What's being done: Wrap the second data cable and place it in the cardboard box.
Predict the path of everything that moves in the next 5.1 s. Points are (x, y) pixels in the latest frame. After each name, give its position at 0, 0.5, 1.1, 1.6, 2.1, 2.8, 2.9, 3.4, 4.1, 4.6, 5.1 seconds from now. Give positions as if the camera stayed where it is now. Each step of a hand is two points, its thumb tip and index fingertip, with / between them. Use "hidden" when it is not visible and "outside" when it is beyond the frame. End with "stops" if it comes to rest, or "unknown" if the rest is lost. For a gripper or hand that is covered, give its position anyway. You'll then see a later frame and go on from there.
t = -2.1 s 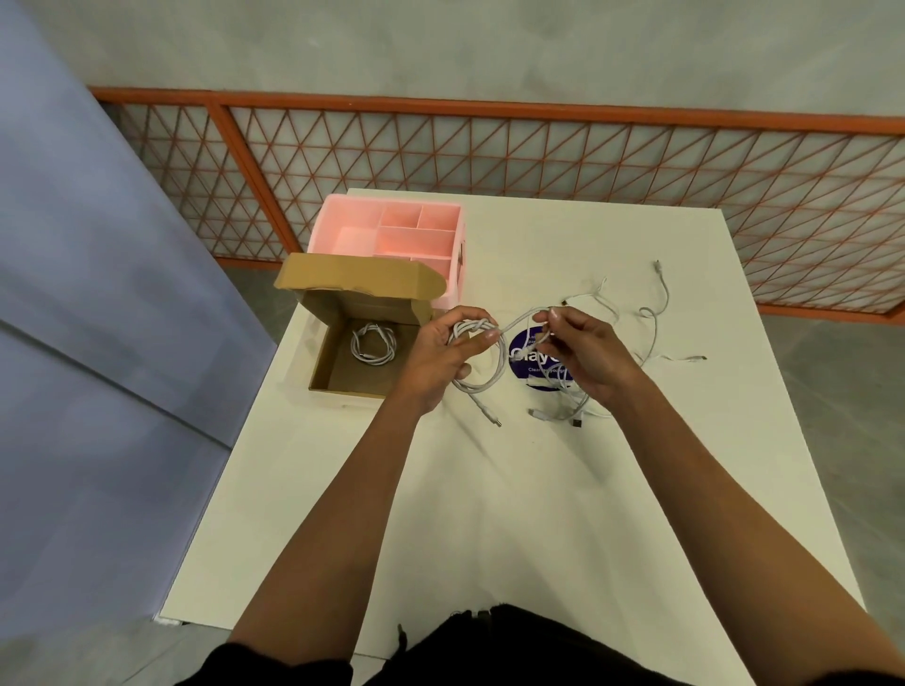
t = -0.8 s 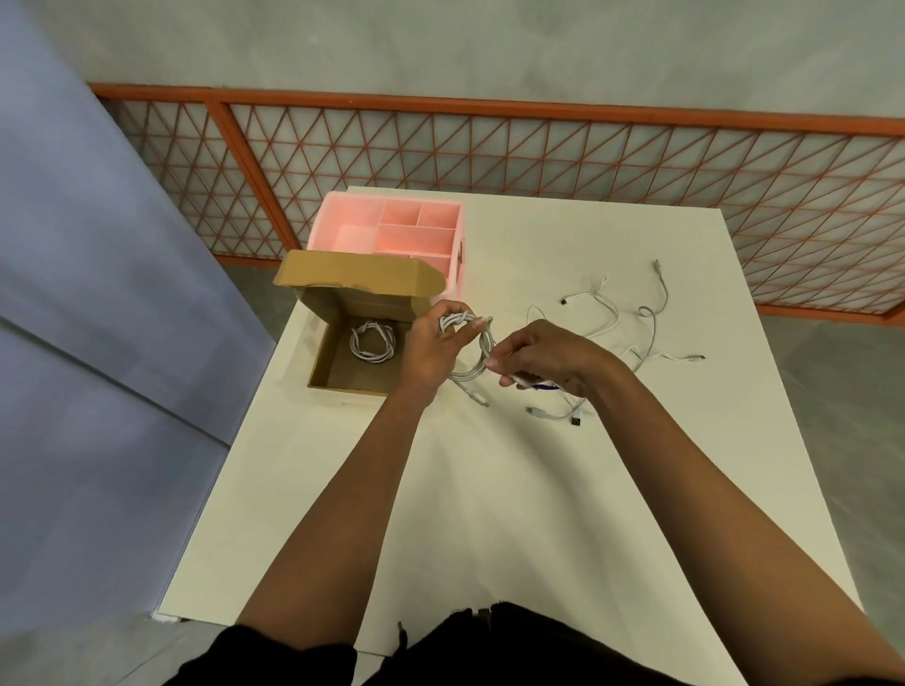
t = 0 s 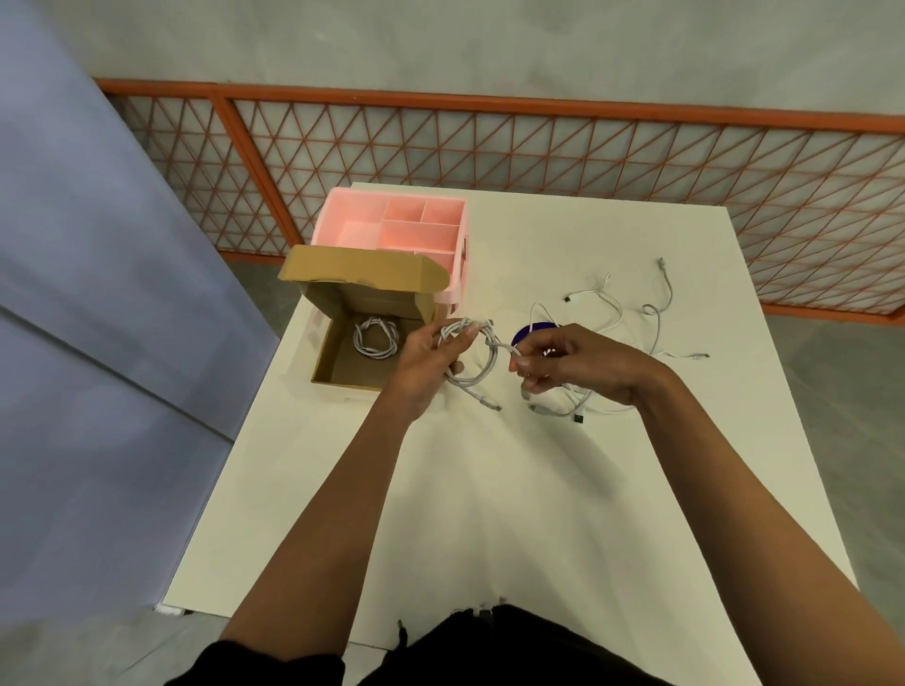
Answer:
light grey coiled data cable: (470, 351) (491, 337) (502, 303) (498, 304) (502, 321) (501, 342) (505, 342) (507, 336) (482, 349) (407, 366) (368, 357)
left hand: (475, 331)/(476, 328) (476, 342)/(472, 312) (488, 305)/(481, 276) (486, 316)/(475, 295) (487, 329)/(486, 311) (486, 349)/(489, 336) (487, 350)/(492, 336) (491, 339)/(492, 324) (455, 335)/(472, 341) (388, 354)/(385, 352) (356, 338)/(349, 340)
right hand: (514, 364)/(513, 374) (538, 329)/(543, 355) (537, 321)/(537, 346) (513, 313)/(512, 321) (511, 333)/(515, 337) (512, 358)/(501, 348) (513, 360)/(498, 351) (509, 353)/(505, 348) (501, 346)/(484, 354) (430, 375)/(431, 370) (392, 357)/(390, 368)

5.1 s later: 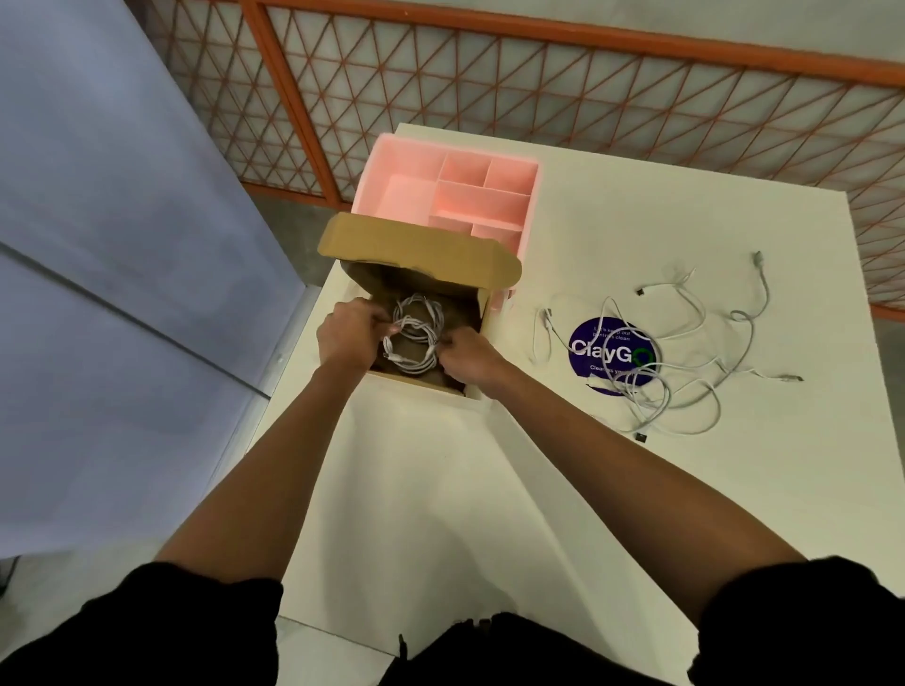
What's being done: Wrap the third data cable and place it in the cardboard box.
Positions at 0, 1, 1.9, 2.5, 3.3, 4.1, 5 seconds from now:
white USB data cable: (626, 332) (625, 329) (626, 327) (573, 318) (552, 338) (557, 328) (538, 330)
left hand: (397, 320)/(389, 321) (532, 347)/(521, 350) (553, 304)/(563, 322) (551, 307)/(562, 341) (525, 317)/(553, 309) (549, 338)/(585, 371) (550, 312)/(578, 295)
right hand: (438, 348)/(434, 358) (563, 343)/(543, 344) (578, 307)/(559, 280) (582, 287)/(574, 291) (555, 396)/(549, 416) (577, 312)/(592, 345) (574, 380)/(551, 401)

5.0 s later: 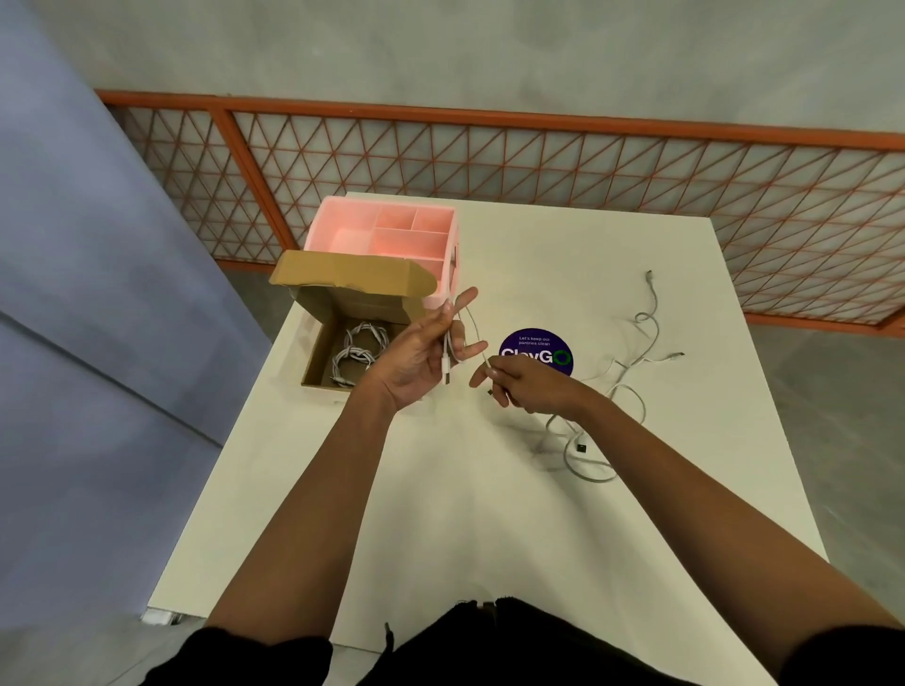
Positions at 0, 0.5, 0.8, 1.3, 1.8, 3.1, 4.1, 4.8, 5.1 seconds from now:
white USB data cable: (472, 344) (460, 355) (470, 344) (484, 345) (501, 342) (477, 351) (506, 368) (499, 359) (508, 360)
left hand: (454, 306)/(479, 294) (452, 303)/(463, 286) (472, 329)/(487, 317) (484, 322)/(494, 345) (481, 328)/(475, 344) (472, 315)/(487, 300) (508, 352)/(524, 380) (494, 343)/(488, 368) (511, 358)/(497, 376)
right hand: (490, 367)/(475, 388) (466, 369)/(489, 398) (479, 308)/(503, 336) (492, 298)/(498, 319) (503, 319)/(517, 344) (502, 393)/(498, 416) (547, 373)/(543, 375) (559, 290)/(545, 304) (529, 295)/(535, 302)

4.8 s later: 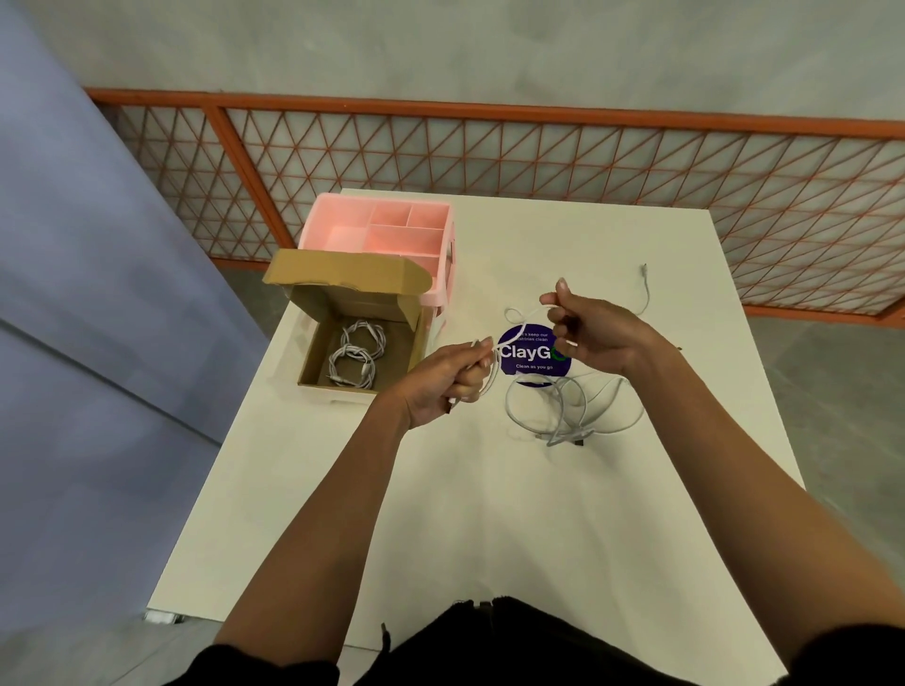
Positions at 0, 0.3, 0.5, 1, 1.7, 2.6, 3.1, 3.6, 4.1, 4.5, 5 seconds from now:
white USB data cable: (495, 356) (504, 357) (507, 356) (498, 351) (479, 325) (467, 324) (480, 326) (469, 328) (476, 329) (466, 333) (480, 347)
left hand: (490, 340)/(484, 365) (507, 355)/(493, 374) (512, 362)/(495, 379) (506, 346)/(493, 361) (481, 314)/(474, 334) (461, 310)/(459, 334) (469, 318)/(465, 341) (456, 315)/(455, 337) (461, 314)/(461, 336) (442, 305)/(464, 324) (473, 312)/(456, 345)
right hand: (555, 285)/(541, 300) (525, 291)/(531, 298) (511, 306)/(531, 309) (520, 326)/(551, 330) (529, 285)/(521, 314) (507, 296)/(521, 319) (526, 267)/(547, 295) (508, 307)/(529, 315) (527, 303)/(511, 297) (510, 302)/(492, 334) (489, 330)/(478, 343)

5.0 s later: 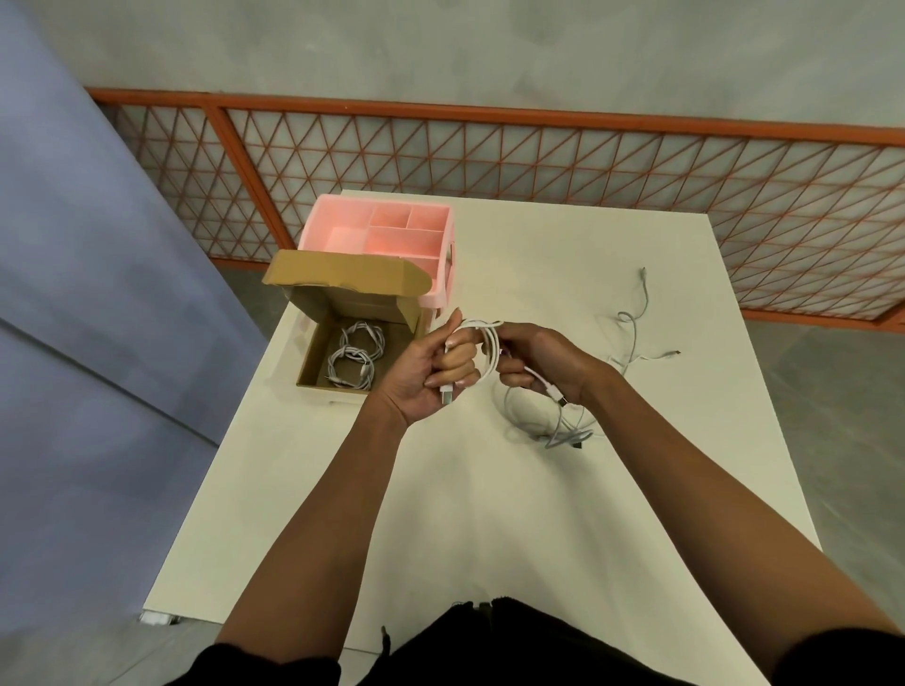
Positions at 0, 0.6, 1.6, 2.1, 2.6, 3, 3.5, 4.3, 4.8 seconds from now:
white USB data cable: (479, 349) (486, 345) (486, 348) (489, 346) (481, 353) (501, 357) (486, 356) (474, 351) (477, 356)
left hand: (472, 314)/(456, 347) (469, 307)/(466, 344) (475, 316)/(468, 343) (475, 305)/(464, 342) (469, 320)/(450, 347) (493, 319)/(473, 350) (478, 319)/(456, 346) (464, 318)/(451, 345) (467, 324)/(455, 351)
right hand: (489, 332)/(478, 345) (479, 295)/(481, 334) (493, 329)/(493, 348) (495, 326)/(503, 355) (510, 314)/(493, 331) (518, 300)/(508, 304) (494, 330)/(497, 340) (497, 344)/(507, 344) (492, 343)/(476, 350)

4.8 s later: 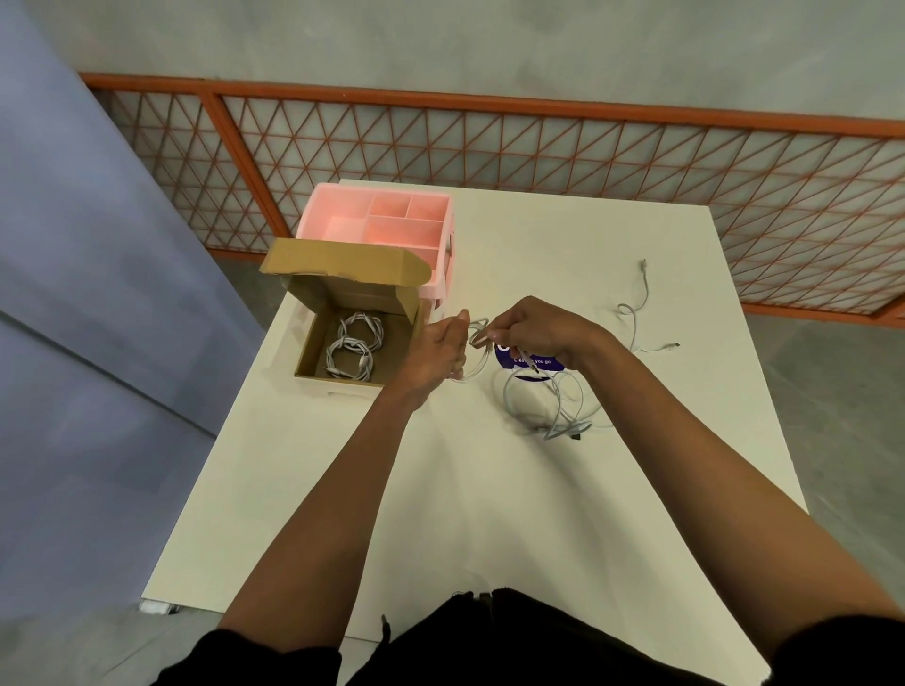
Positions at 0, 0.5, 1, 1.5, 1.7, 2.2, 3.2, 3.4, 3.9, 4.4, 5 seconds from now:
left hand: (467, 314)/(455, 342) (459, 321)/(453, 352) (469, 328)/(468, 356) (496, 339)/(493, 342) (492, 328)/(489, 333) (490, 323)/(492, 328) (481, 324)/(484, 333) (485, 326)/(487, 333) (485, 323)/(484, 335) (477, 321)/(475, 332) (479, 323)/(486, 344)
right hand: (492, 333)/(476, 340) (508, 309)/(489, 318) (533, 304)/(525, 312) (530, 305)/(521, 311) (531, 307)/(520, 313) (514, 317)/(511, 321) (496, 323)/(477, 349) (473, 339)/(468, 356) (484, 357)/(492, 358) (493, 352)/(482, 353) (537, 336)/(522, 338)

